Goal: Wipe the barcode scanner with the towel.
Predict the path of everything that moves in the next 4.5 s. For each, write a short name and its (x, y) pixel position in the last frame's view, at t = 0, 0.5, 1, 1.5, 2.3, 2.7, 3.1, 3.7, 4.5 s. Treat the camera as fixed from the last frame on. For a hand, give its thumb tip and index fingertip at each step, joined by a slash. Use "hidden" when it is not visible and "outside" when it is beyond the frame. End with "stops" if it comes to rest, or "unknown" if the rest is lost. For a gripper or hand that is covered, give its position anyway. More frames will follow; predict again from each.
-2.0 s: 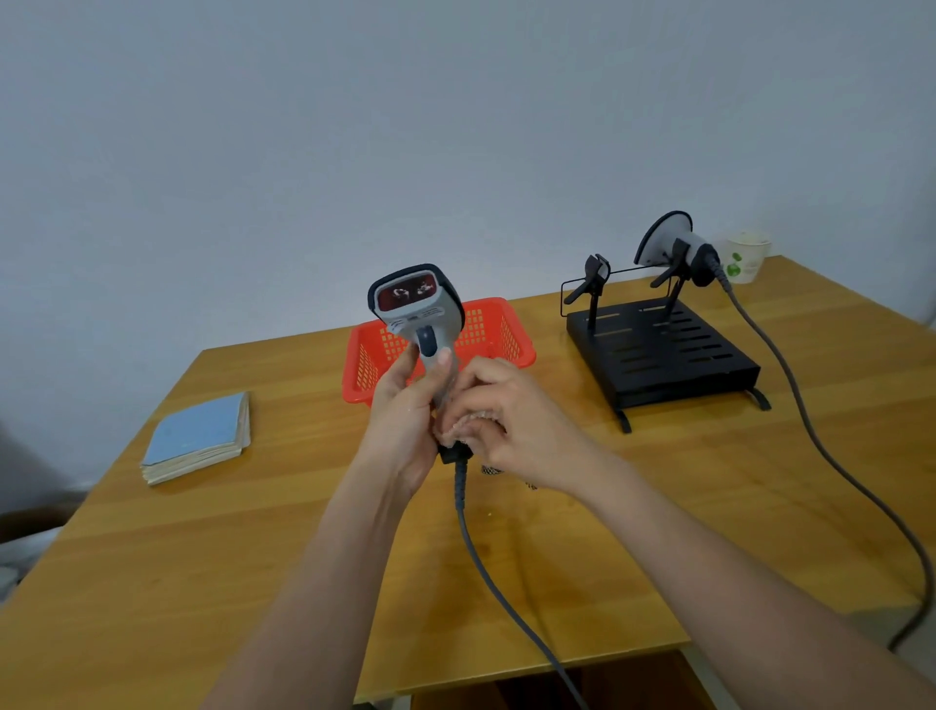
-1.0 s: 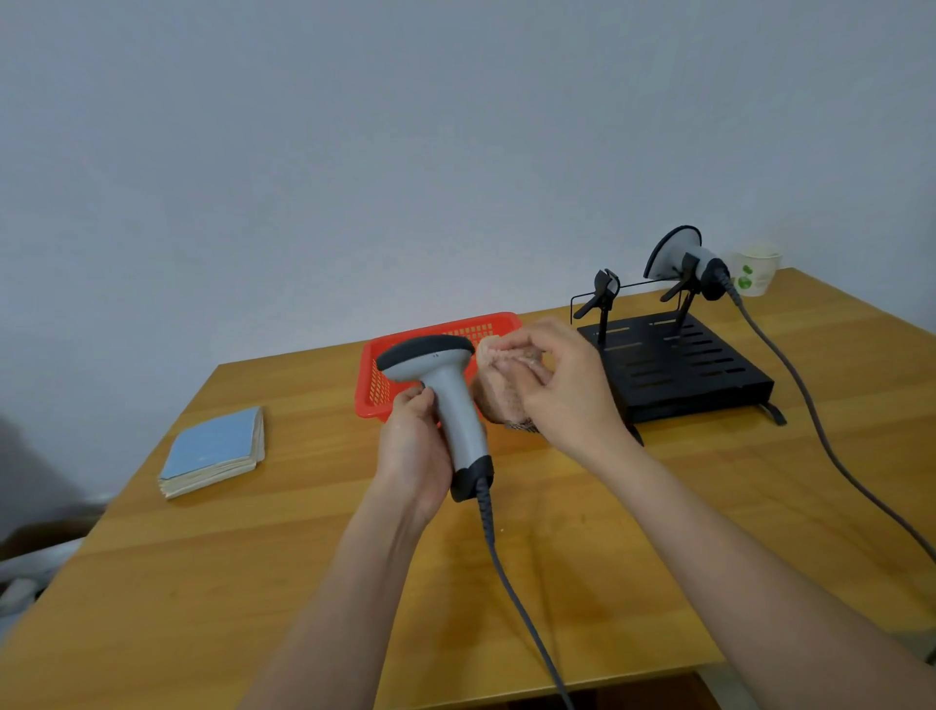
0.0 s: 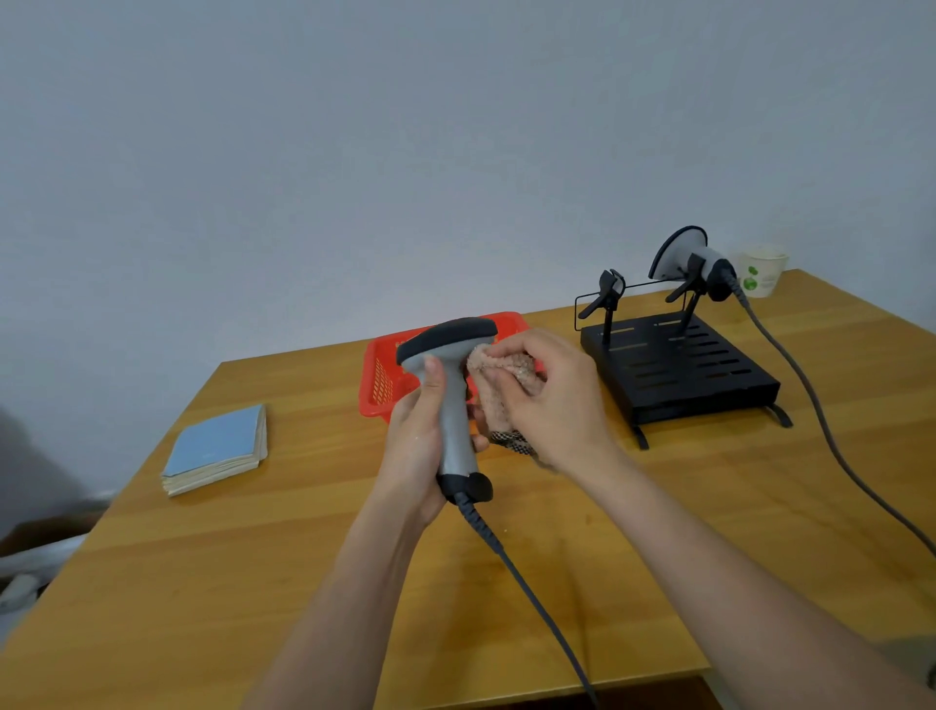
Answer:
gray and black barcode scanner: (452, 384) (450, 380) (444, 387) (422, 393) (420, 400) (423, 402) (424, 406) (425, 401) (427, 397)
pink towel with checkered trim: (496, 391) (505, 392) (499, 425) (510, 412) (527, 390) (511, 368) (498, 373) (503, 364) (502, 359)
left hand: (442, 353)/(480, 372) (426, 361)/(469, 372) (418, 374)/(463, 382) (397, 390)/(452, 399) (457, 397)/(447, 407) (472, 415)/(446, 411) (460, 423)/(445, 417) (463, 419)/(449, 418) (465, 416)/(450, 413)
right hand: (494, 367)/(489, 354) (508, 368)/(499, 355) (490, 386)/(486, 379) (530, 366)/(517, 377) (522, 336)/(515, 347) (495, 347)/(498, 338) (472, 361)/(469, 353) (486, 361)/(478, 351) (474, 347)/(475, 342)

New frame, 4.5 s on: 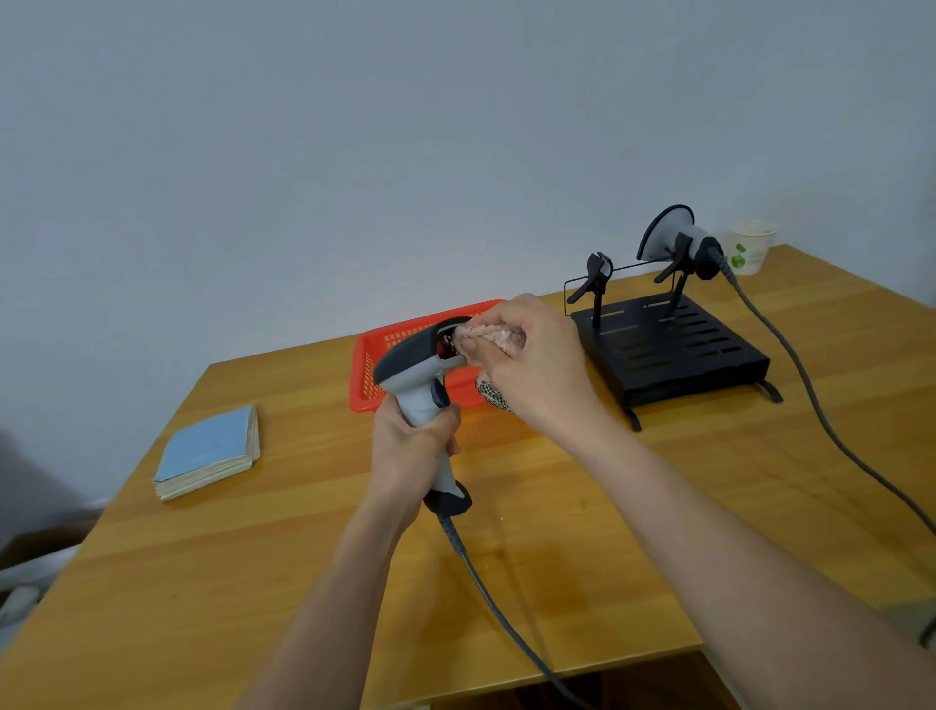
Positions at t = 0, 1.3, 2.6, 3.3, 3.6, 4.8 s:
right hand: (461, 334)/(461, 330) (467, 328)/(465, 326) (478, 325)/(472, 316) (472, 332)/(465, 321) (468, 331)/(461, 323) (482, 342)/(446, 340)

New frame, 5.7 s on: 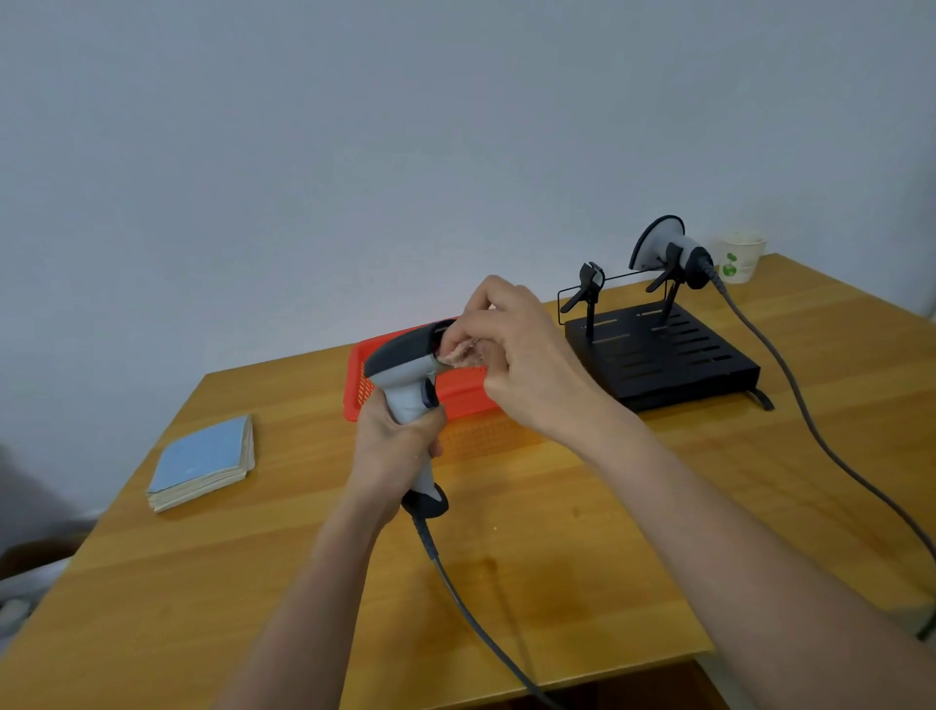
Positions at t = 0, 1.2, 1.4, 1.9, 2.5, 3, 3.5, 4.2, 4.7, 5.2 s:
pink towel with checkered trim: (464, 353) (491, 334) (485, 336) (492, 339) (486, 348) (483, 353) (493, 358) (497, 358) (511, 381) (491, 377)
left hand: (441, 406)/(429, 401) (434, 405)/(420, 397) (435, 405)/(421, 393) (435, 407)/(418, 391) (437, 406)/(421, 387) (428, 408)/(415, 393) (431, 407)/(416, 389) (434, 403)/(417, 384) (429, 404)/(414, 400) (429, 408)/(414, 392)
right hand: (490, 349)/(442, 356) (485, 330)/(470, 323) (476, 332)/(465, 329) (484, 341)/(476, 330) (475, 344)/(459, 341) (481, 347)/(453, 346) (497, 353)/(464, 360) (494, 342)/(464, 337) (505, 347)/(487, 355) (466, 353)/(458, 352)

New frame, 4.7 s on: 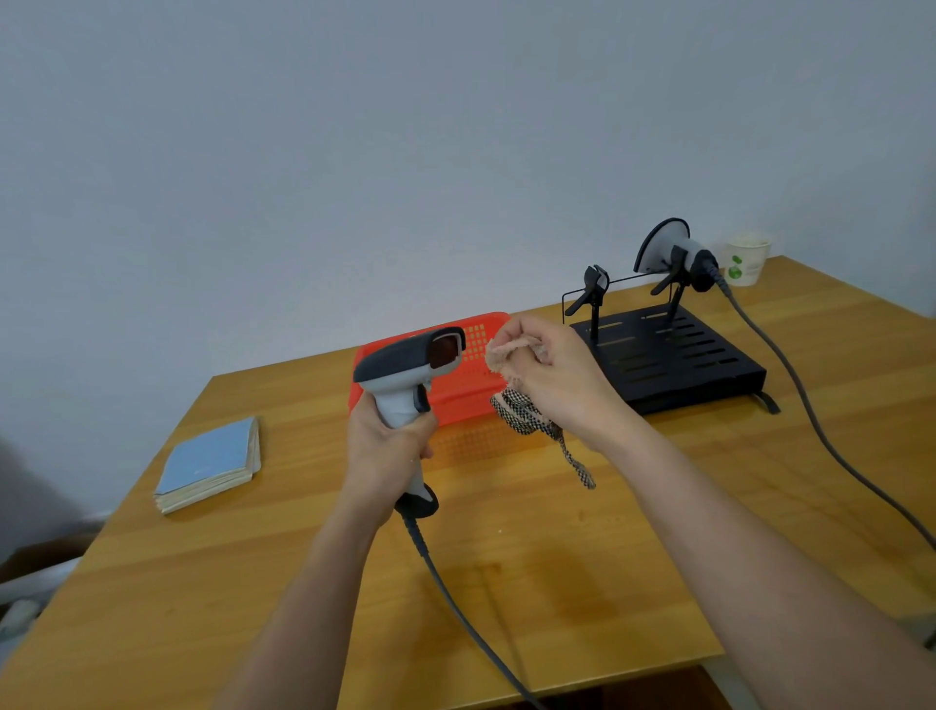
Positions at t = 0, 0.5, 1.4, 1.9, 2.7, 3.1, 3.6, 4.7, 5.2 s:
pink towel with checkered trim: (516, 384) (496, 380) (500, 378) (500, 377) (486, 372) (474, 370) (486, 367) (498, 364) (494, 367)
right hand: (510, 350)/(492, 358) (471, 355)/(463, 354) (472, 343)/(468, 343) (503, 335)/(484, 338) (478, 330)/(466, 329) (450, 357)/(439, 353) (475, 334)/(457, 324) (487, 349)/(496, 323) (475, 348)/(483, 338)

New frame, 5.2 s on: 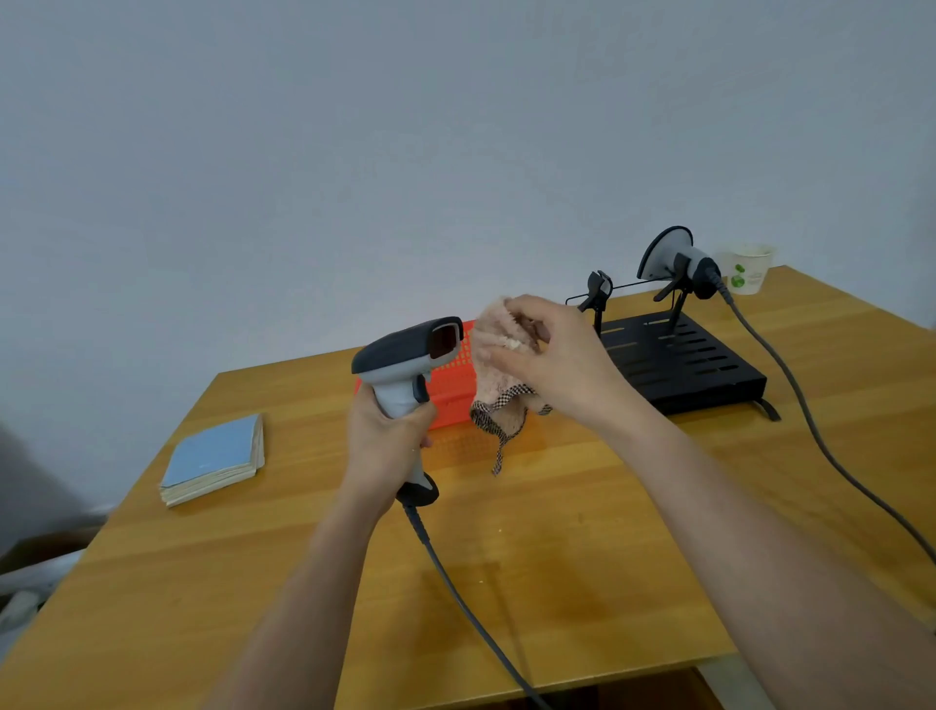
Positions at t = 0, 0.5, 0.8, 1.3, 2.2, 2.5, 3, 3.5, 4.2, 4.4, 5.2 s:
gray and black barcode scanner: (398, 382) (398, 384) (401, 387) (399, 379) (388, 373) (396, 378) (395, 375) (398, 368) (384, 370) stops
pink towel with checkered trim: (497, 367) (487, 365) (492, 369) (480, 383) (484, 359) (493, 367) (476, 382) (476, 359) (487, 360) (456, 352) (474, 361)
left hand: (434, 397)/(418, 384) (430, 405)/(414, 386) (432, 405)/(419, 388) (433, 399)/(416, 379) (424, 392)/(409, 381) (430, 398)/(415, 381) (431, 395)/(412, 374) (432, 390)/(417, 373) (423, 388)/(411, 383) (433, 379)/(424, 365) (423, 382)/(411, 379)
right hand: (479, 348)/(487, 338) (489, 350)/(463, 339) (496, 356)/(460, 346) (471, 358)/(450, 329) (497, 339)/(458, 336) (507, 353)/(460, 338) (474, 365)/(446, 342) (483, 344)/(452, 323) (482, 329)/(471, 315) (457, 312)/(459, 295) (489, 333)/(472, 305)

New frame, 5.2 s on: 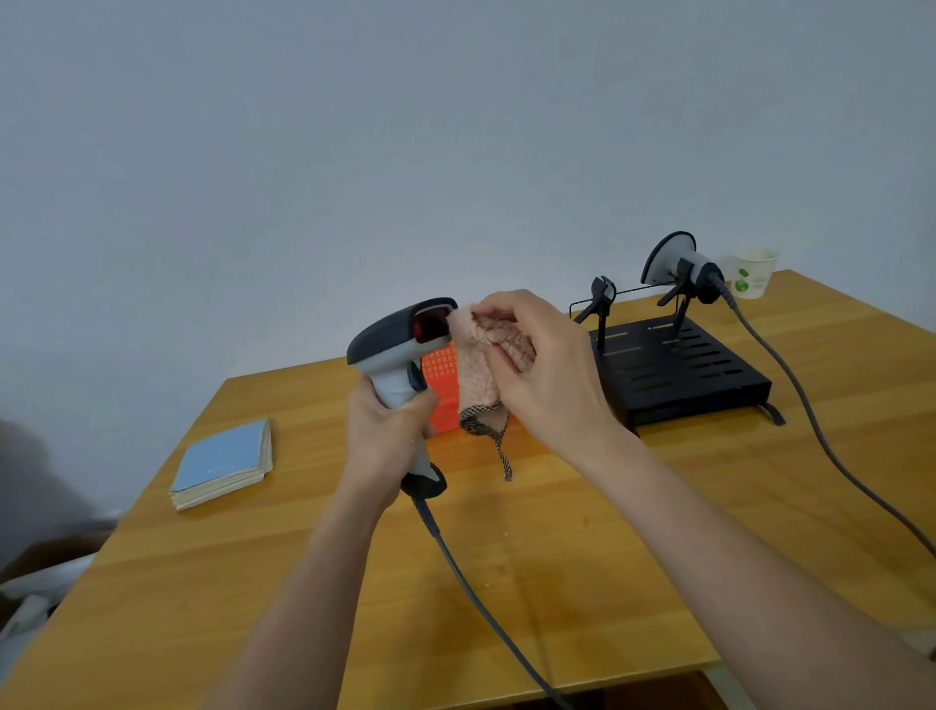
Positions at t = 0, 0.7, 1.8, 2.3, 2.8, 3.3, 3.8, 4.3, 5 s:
gray and black barcode scanner: (392, 372) (398, 371) (403, 375) (411, 376) (401, 367) (404, 375) (391, 377) (370, 371) (384, 379)
pink towel with checkered trim: (480, 366) (476, 374) (472, 374) (466, 371) (475, 366) (433, 339) (438, 333) (461, 398) (463, 377)
left hand: (429, 387)/(417, 384) (434, 391)/(418, 380) (439, 388)/(427, 380) (445, 396)/(449, 384) (442, 382)/(431, 385) (438, 406)/(439, 402) (432, 403)/(425, 396) (410, 392)/(398, 385) (423, 398)/(410, 397)
right hand: (494, 339)/(477, 311) (485, 328)/(474, 326) (490, 347)/(462, 331) (488, 346)/(454, 336) (473, 351)/(453, 346) (441, 336)/(415, 315) (438, 328)/(411, 321) (478, 363)/(448, 358) (476, 337)/(445, 315)

